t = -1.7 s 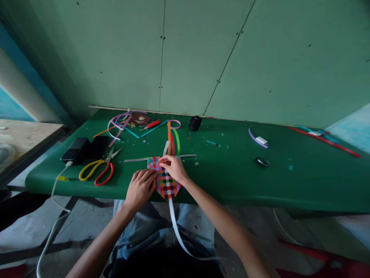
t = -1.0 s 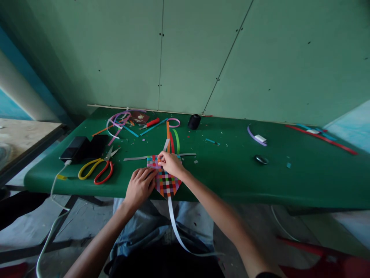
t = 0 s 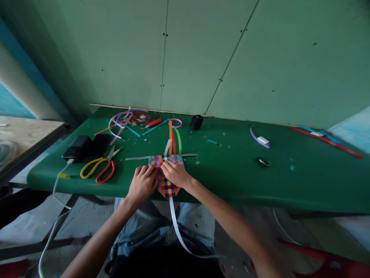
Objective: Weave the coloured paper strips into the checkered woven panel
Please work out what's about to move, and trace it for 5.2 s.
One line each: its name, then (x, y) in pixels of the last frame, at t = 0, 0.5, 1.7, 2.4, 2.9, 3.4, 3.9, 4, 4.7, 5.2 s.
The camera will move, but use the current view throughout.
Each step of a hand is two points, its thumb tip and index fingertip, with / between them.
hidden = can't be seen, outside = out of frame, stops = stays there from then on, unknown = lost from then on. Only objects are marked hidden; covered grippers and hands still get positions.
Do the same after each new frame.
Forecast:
right hand: (164, 168)/(162, 170) (163, 168)/(162, 169) (161, 169)/(160, 169) (164, 169)/(163, 170) (165, 173)/(164, 175) (164, 177)/(163, 176) (162, 171)/(167, 169) (161, 172)/(166, 168) (163, 169)/(162, 169) (164, 170)/(160, 169)

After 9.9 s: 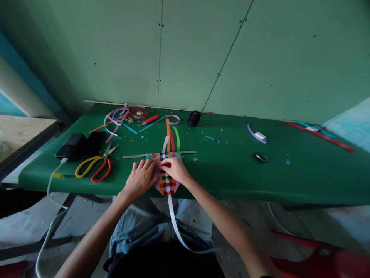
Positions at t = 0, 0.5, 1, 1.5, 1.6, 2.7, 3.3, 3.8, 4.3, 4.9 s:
checkered woven panel: (164, 172) (165, 173) (165, 172) (165, 171) (165, 172) (165, 171) (165, 165) (165, 165) (164, 166) (166, 168)
left hand: (156, 172)/(158, 160) (156, 173)/(158, 160) (156, 173)/(159, 160) (156, 172)/(159, 162) (156, 172)/(159, 162) (157, 171)/(159, 161) (157, 164)/(160, 157) (157, 164)/(160, 156) (155, 167)/(160, 165) (158, 169)/(160, 165)
right hand: (159, 167)/(157, 166) (161, 167)/(158, 168) (160, 174)/(160, 174) (163, 173)/(163, 174) (163, 172)/(162, 173) (161, 172)/(160, 171) (161, 168)/(163, 169) (163, 174)/(162, 175) (164, 167)/(160, 166) (164, 174)/(158, 167)

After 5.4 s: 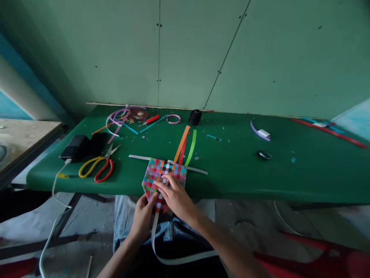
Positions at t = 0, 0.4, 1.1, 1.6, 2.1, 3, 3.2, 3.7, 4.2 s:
checkered woven panel: (164, 181) (162, 185) (163, 189) (162, 184) (161, 180) (160, 176) (161, 167) stops
left hand: (156, 192)/(159, 192) (155, 193)/(157, 190) (157, 196)/(158, 193) (156, 193)/(157, 192) (156, 187)/(157, 188) (154, 186)/(157, 185) (150, 187)/(151, 190) (156, 174)/(156, 167) (156, 174)/(155, 167)
right hand: (162, 188)/(154, 182) (156, 187)/(154, 188) (159, 188)/(158, 190) (155, 186)/(155, 187) (158, 185)/(150, 181) (160, 186)/(152, 177) (162, 176)/(155, 169) (163, 170)/(155, 168) (163, 171)/(156, 169)

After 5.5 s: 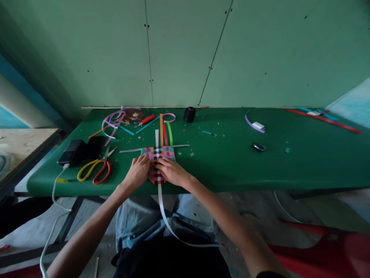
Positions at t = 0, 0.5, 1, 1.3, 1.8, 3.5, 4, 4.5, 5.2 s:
checkered woven panel: (158, 164) (158, 164) (158, 164) (158, 165) (163, 170) (170, 182) (171, 182) (168, 176) (164, 169)
scissors with yellow and red handles: (100, 165) (100, 165) (102, 166) (108, 172) (126, 198) (143, 202) (143, 202) (130, 194) (104, 167)
left hand: (149, 165)/(152, 166) (113, 166)/(112, 162) (104, 168)/(96, 161) (107, 179)/(101, 170) (127, 203)/(123, 189) (142, 210)/(139, 188) (134, 217)/(139, 191) (126, 198)/(127, 179) (138, 168)/(140, 158)
right hand: (159, 169)/(152, 167) (153, 166)/(150, 165) (153, 163)/(152, 167) (153, 165)/(152, 167) (156, 193)/(156, 172) (152, 206)/(150, 195) (152, 208)/(149, 199) unknown

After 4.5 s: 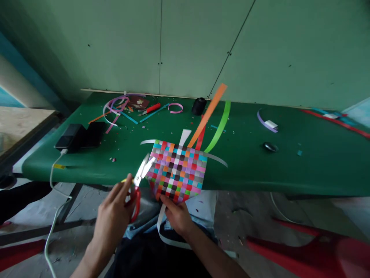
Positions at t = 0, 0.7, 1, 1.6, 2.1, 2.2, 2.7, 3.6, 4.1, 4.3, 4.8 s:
checkered woven panel: (175, 171) (171, 163) (172, 164) (180, 154) (180, 154) (179, 152) (181, 151) (167, 157) stops
scissors with yellow and red handles: (134, 188) (105, 156) stops
left hand: (129, 191)/(130, 171) (142, 160)/(145, 149) (169, 178)/(175, 163) (155, 162)/(158, 148) (154, 158)/(154, 157) (157, 154)/(157, 161) (155, 159)/(155, 163) (154, 175)/(157, 168) (168, 161)/(168, 151) (169, 162)/(169, 151) (160, 148)/(162, 148)

